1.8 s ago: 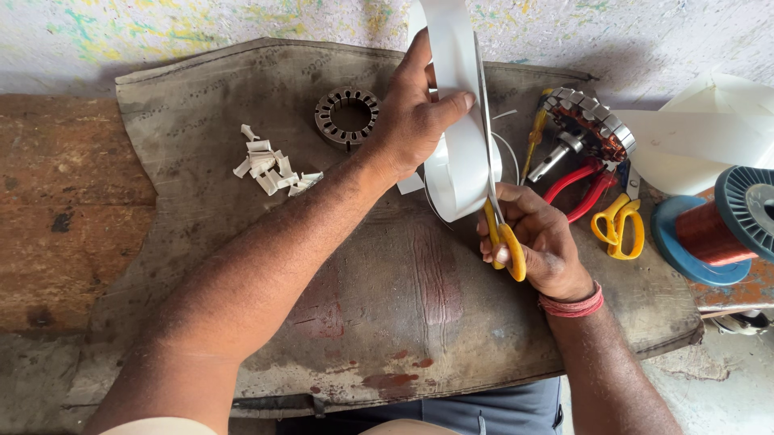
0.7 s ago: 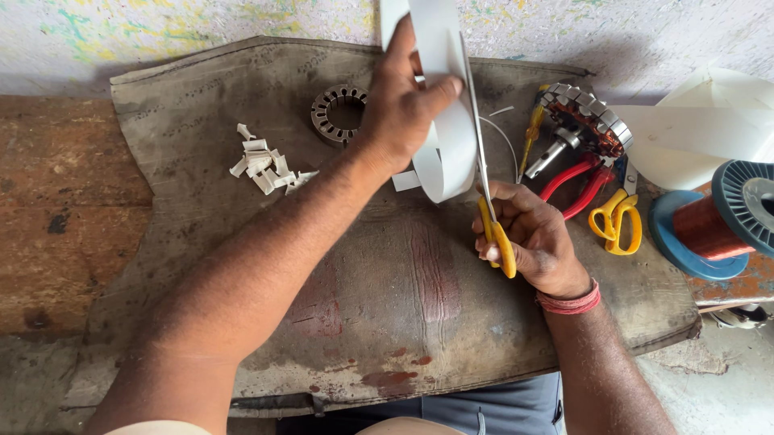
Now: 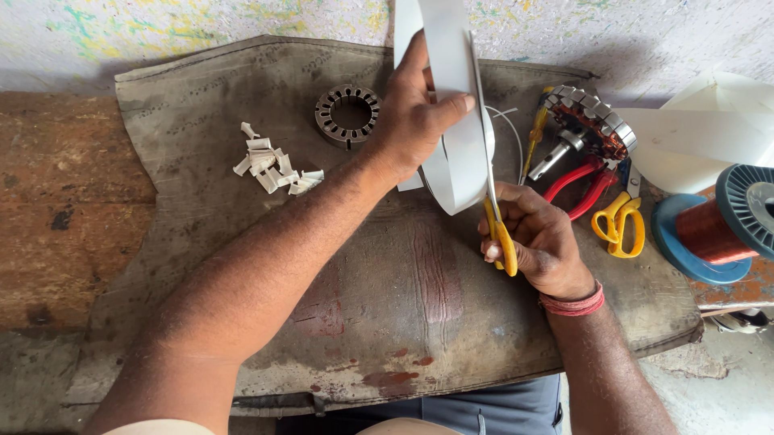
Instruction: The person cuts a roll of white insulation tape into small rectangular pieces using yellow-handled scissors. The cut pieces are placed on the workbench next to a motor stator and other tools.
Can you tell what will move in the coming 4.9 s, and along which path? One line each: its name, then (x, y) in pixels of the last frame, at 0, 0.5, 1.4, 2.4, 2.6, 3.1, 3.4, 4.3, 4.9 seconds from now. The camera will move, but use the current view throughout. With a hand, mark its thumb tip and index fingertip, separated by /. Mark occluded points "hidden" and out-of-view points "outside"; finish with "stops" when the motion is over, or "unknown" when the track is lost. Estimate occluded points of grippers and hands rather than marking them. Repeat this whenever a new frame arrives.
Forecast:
long white insulation tape strip: (461, 130) (443, 130) (464, 135) (470, 145) (469, 145) (453, 146) (453, 146) (467, 153) (446, 153)
left hand: (470, 102)/(456, 40) (439, 63)/(429, 6) (471, 97)/(463, 40) (476, 102)/(470, 44) (476, 103)/(468, 42) (450, 64)/(441, 23) (445, 60)/(434, 8) (470, 99)/(461, 37) (436, 49)/(426, 3)

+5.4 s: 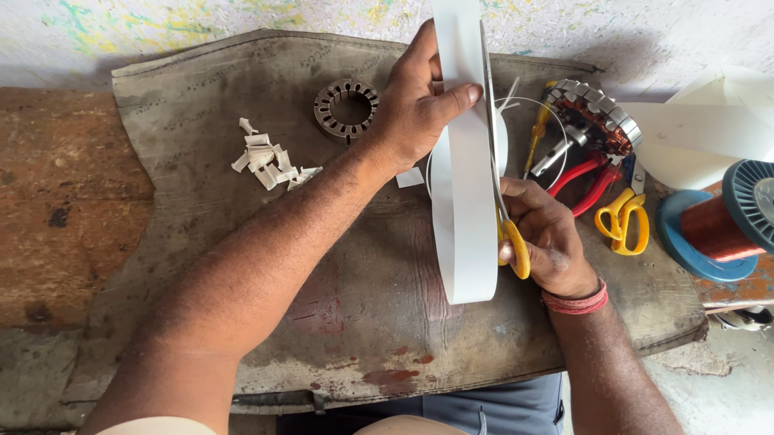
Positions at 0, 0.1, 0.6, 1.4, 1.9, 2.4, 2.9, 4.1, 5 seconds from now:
yellow-handled scissors with long blades: (499, 199) (498, 199) (496, 198) (501, 198) (498, 197) (483, 191) (505, 199) (500, 190) (508, 204)
long white insulation tape strip: (469, 163) (468, 163) (467, 162) (473, 180) (470, 179) (440, 185) (479, 205) (468, 205) (437, 200)
left hand: (472, 88)/(467, 36) (472, 90)/(468, 35) (472, 87)/(462, 30) (475, 86)/(466, 23) (472, 88)/(467, 33) (444, 37)/outside (481, 99)/(469, 19) (475, 99)/(460, 19) (393, 34)/outside
right hand: (499, 249)/(489, 186) (497, 249)/(488, 186) (491, 244)/(487, 187) (501, 247)/(490, 185) (495, 244)/(489, 187) (483, 250)/(481, 191) (502, 246)/(492, 182) (500, 240)/(493, 186) (497, 200)/(503, 182)

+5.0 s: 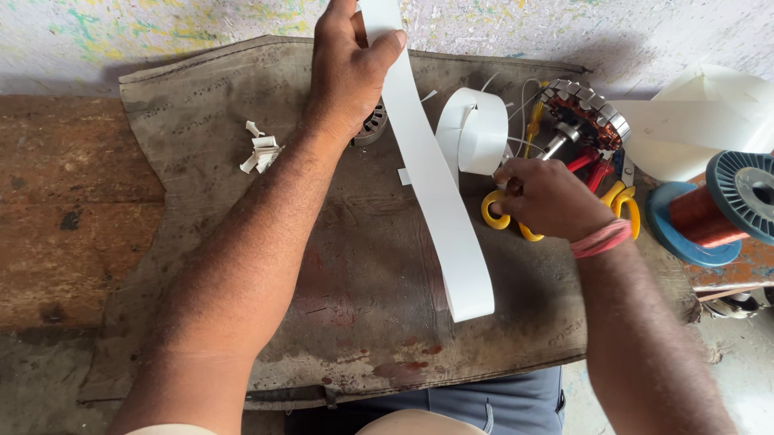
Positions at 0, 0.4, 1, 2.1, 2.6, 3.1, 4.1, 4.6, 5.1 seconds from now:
yellow-handled scissors with long blades: (509, 203) (518, 184) (518, 184) (518, 184) (518, 184) (516, 182) (540, 193) (521, 249) (478, 170)
long white insulation tape strip: (440, 199) (445, 200) (455, 202) (554, 85) (534, 86) (548, 67) (547, 54) (553, 81) (568, 76)
left hand: (398, 39)/outside (410, 54)/(399, 8) (402, 62)/(384, 1) (455, 96)/(460, 50) (420, 96)/(420, 94) (416, 83)/(415, 76) (408, 74)/(412, 62) (402, 53)/(401, 44) (436, 77)/(438, 68)
right hand: (498, 199)/(503, 181) (481, 169)/(475, 136) (462, 207)/(447, 182) (521, 92)/(507, 92) (531, 85)/(518, 92) (519, 209)/(531, 194) (552, 210)/(549, 179) (547, 285)/(519, 235) (490, 209)/(473, 151)

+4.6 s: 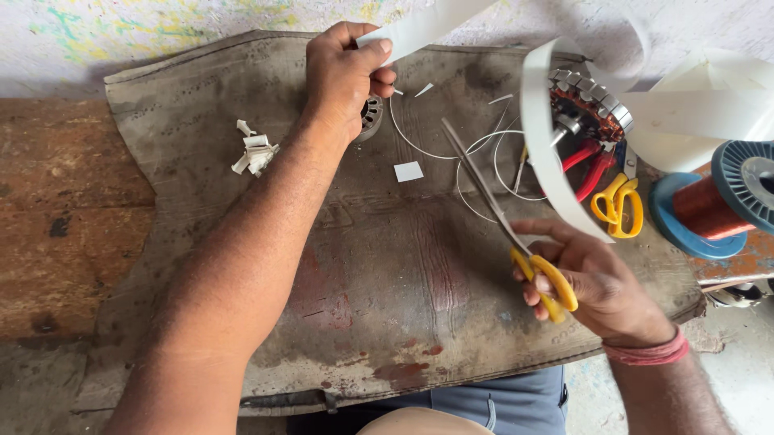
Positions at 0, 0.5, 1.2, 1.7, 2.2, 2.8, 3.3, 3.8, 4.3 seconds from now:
yellow-handled scissors with long blades: (513, 239) (466, 161) (462, 156) (464, 157) (463, 158) (463, 159) (462, 157) (461, 159) (457, 167)
long white insulation tape strip: (541, 66) (556, 60) (546, 42) (550, 42) (547, 39) (547, 37) (547, 35) (547, 40) (545, 51)
small white rectangular tape piece: hidden hidden hidden hidden hidden hidden hidden (427, 56) (418, 77)
left hand: (385, 43)/(384, 34) (421, 66)/(423, 57) (432, 61)/(429, 59) (432, 61)/(427, 54) (433, 60)/(428, 54) (431, 59)/(428, 54) (430, 59)/(427, 55) (429, 59)/(426, 55) (426, 62)/(422, 64)
right hand: (540, 274)/(512, 225) (480, 199)/(461, 141) (476, 210)/(464, 142) (474, 209)/(467, 141) (470, 214)/(466, 143) (469, 213)/(465, 142) (473, 213)/(464, 142) (468, 217)/(464, 145) (472, 225)/(459, 154)

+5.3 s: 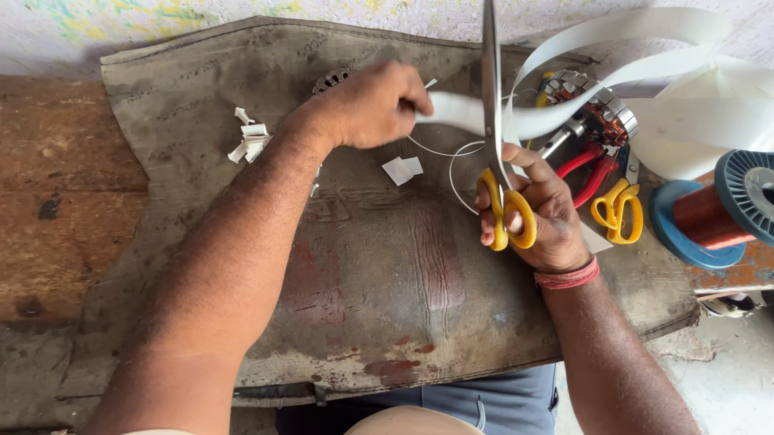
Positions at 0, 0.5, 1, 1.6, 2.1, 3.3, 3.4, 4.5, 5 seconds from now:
yellow-handled scissors with long blades: (496, 163) (462, 179) (469, 170) (470, 170) (469, 169) (464, 174) (464, 174) (466, 185) (471, 171)
long white insulation tape strip: (556, 111) (527, 40) (543, 46) (540, 46) (539, 46) (536, 47) (536, 48) (522, 41) (543, 53)
small white rectangular tape piece: hidden hidden hidden hidden hidden (417, 77) (416, 78) (381, 167) (381, 167)
left hand: (416, 122)/(424, 116) (380, 26)/(379, 3) (429, 54)/(428, 39) (435, 54)/(435, 41) (436, 54)/(436, 42) (419, 55)/(412, 57) (419, 55)/(411, 59) (375, 16)/(374, 13) (435, 58)/(433, 41)
right hand: (512, 215)/(499, 150) (507, 223)/(464, 173) (484, 224)/(471, 158) (482, 227)/(472, 158) (481, 228)/(472, 159) (485, 230)/(469, 169) (485, 228)/(467, 167) (514, 223)/(464, 174) (485, 221)/(472, 160)

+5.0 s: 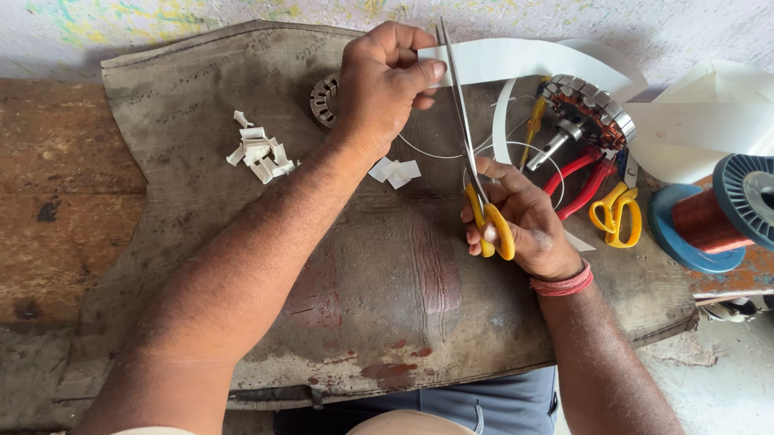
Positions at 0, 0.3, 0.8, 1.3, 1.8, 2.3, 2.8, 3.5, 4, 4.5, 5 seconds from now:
long white insulation tape strip: (544, 58) (544, 56) (544, 55) (542, 56) (541, 54) (540, 55) (537, 55) (507, 91) (523, 46) (543, 60) (547, 55)
small white rectangular tape piece: hidden hidden hidden hidden (431, 57) (426, 81) (420, 83) (382, 166) stops
left hand: (436, 62)/(434, 46) (438, 62)/(437, 53) (440, 60)/(437, 51) (441, 61)/(437, 53) (439, 61)/(434, 50) (424, 61)/(422, 57) (422, 62)/(414, 64) (407, 106)/(417, 100) (388, 24)/(384, 20) (436, 64)/(432, 56) (441, 63)/(435, 57)
right hand: (485, 225)/(473, 164) (484, 230)/(473, 163) (484, 231)/(473, 162) (483, 232)/(471, 163) (485, 232)/(474, 165) (491, 236)/(471, 170) (486, 234)/(470, 174) (512, 233)/(490, 165) (510, 232)/(466, 174) (494, 227)/(475, 161) (486, 229)/(473, 163)

